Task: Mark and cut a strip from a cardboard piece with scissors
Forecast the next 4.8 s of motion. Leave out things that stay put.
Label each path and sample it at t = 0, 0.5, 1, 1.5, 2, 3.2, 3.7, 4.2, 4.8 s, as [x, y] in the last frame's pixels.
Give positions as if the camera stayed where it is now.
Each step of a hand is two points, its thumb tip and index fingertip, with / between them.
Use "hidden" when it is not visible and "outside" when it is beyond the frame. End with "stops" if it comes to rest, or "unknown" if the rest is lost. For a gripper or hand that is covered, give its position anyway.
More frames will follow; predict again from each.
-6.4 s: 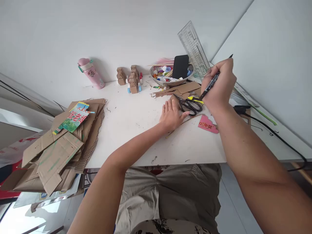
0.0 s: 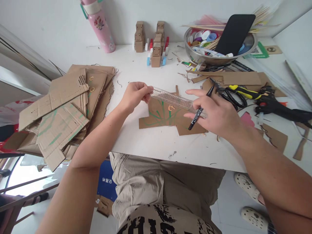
clear plastic ruler: [176, 101] [188, 91] [183, 92] [174, 100] [171, 100] [172, 100] [174, 99] stops
black marker pen: [201, 108] [222, 104] [226, 94] [188, 100] [190, 101] [188, 104] [199, 101] stops
left hand: [153, 88]/[147, 94] [141, 85]/[138, 87] [142, 89]/[141, 90] [176, 124]/[183, 116] [176, 136]/[183, 120] [178, 127]/[172, 105] [176, 128]/[170, 104] unknown
right hand: [184, 110]/[196, 112] [191, 101]/[217, 98] [187, 97]/[214, 89] [177, 101]/[184, 100] [178, 100]/[181, 100] [176, 99]/[173, 104] [187, 100]/[194, 97] unknown

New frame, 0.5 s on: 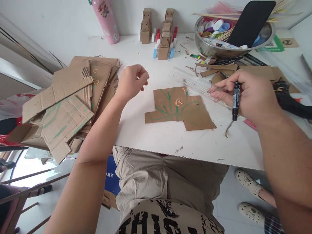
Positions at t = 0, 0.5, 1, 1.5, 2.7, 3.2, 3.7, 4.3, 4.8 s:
clear plastic ruler: [199, 84] [193, 85] [181, 95] stops
black marker pen: [236, 98] [241, 87] [196, 95] [198, 96] [196, 99] [208, 96] [207, 96] [207, 97] [218, 73]
left hand: [147, 78]/[145, 80] [148, 82]/[148, 84] [182, 119]/[189, 112] [182, 132]/[190, 116] [184, 123]/[178, 100] [182, 123]/[176, 100] unknown
right hand: [202, 95]/[229, 92] [198, 90]/[227, 82] [184, 96]/[192, 94] [185, 95]/[189, 95] [183, 94]/[180, 99] [194, 95]/[202, 92] unknown

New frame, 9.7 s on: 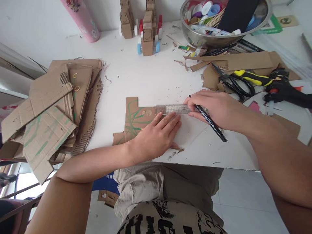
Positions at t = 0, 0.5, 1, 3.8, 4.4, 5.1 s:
clear plastic ruler: [182, 109] [184, 110] [184, 111] [185, 111] [194, 111] [195, 111]
black marker pen: [209, 120] [210, 122] [210, 122] [213, 124] [181, 86] [172, 89]
right hand: [186, 111]/[193, 114] [185, 114]/[196, 115] [187, 112]/[194, 115] [190, 112]/[197, 116] [150, 97]/[158, 104] [154, 101]/[159, 101]

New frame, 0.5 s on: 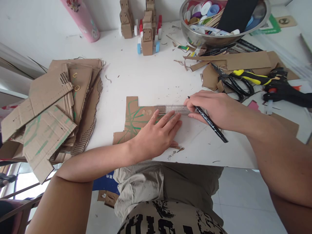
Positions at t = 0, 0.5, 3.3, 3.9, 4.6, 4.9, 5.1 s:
clear plastic ruler: [183, 110] [184, 110] [185, 111] [193, 111] [195, 110] [194, 110] [189, 111]
black marker pen: [210, 121] [210, 122] [212, 123] [181, 85] [172, 88] [177, 83] [197, 90]
right hand: [185, 113]/[195, 114] [187, 111]/[194, 114] [190, 111]/[197, 115] [150, 97]/[158, 103] [153, 101]/[158, 100] [150, 96]/[161, 97] [160, 87]/[171, 94]

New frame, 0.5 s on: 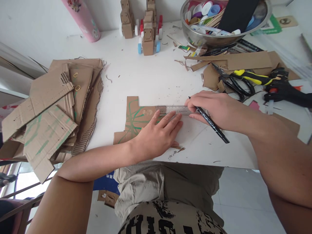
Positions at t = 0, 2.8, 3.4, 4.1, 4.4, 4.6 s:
clear plastic ruler: [184, 110] [186, 111] [194, 111] [195, 110] [194, 110] [190, 111]
black marker pen: [211, 122] [213, 123] [182, 85] [172, 88] [178, 83] [198, 90]
right hand: [188, 111]/[194, 114] [190, 111]/[197, 115] [151, 97]/[158, 103] [154, 101]/[159, 100] [151, 96]/[161, 97] [161, 87]/[172, 93]

